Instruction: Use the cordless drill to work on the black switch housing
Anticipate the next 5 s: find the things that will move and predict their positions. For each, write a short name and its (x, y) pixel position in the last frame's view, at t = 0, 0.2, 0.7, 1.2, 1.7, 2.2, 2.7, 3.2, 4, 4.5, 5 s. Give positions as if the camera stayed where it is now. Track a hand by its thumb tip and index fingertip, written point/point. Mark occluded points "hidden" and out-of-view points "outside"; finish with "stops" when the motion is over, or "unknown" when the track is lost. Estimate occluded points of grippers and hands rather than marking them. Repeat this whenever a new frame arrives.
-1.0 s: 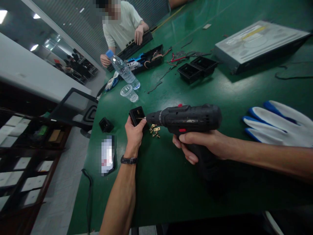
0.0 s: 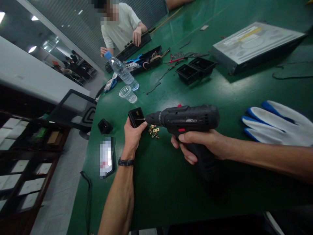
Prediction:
black cordless drill: (193, 126) (193, 126) (192, 127) (190, 128) (190, 129) (190, 128) (190, 129) (190, 129) (190, 130) (186, 131) (186, 132)

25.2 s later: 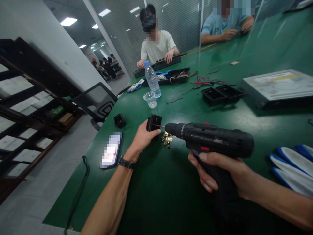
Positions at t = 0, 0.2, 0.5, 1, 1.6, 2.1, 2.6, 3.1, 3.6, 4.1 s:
black cordless drill: (215, 147) (214, 146) (213, 146) (212, 148) (213, 148) (214, 143) (212, 142) (213, 140) stops
black switch housing: (154, 123) (154, 123) (154, 124) (150, 129) stops
left hand: (160, 131)/(158, 126) (160, 130)/(157, 124) (158, 130)/(158, 124) (153, 137)/(154, 130) (153, 135)/(154, 128) (153, 132)/(156, 130) (148, 124)/(155, 131) (149, 126)/(152, 128) (150, 124)/(153, 128) (150, 123)/(154, 127)
right hand: (199, 156)/(195, 164) (200, 155)/(195, 164) (200, 153)/(195, 163) (199, 160)/(197, 169) (201, 159)/(194, 165) (202, 154)/(197, 164) (201, 150)/(195, 158) (202, 147)/(197, 156) (204, 144)/(201, 151) (202, 146)/(201, 155)

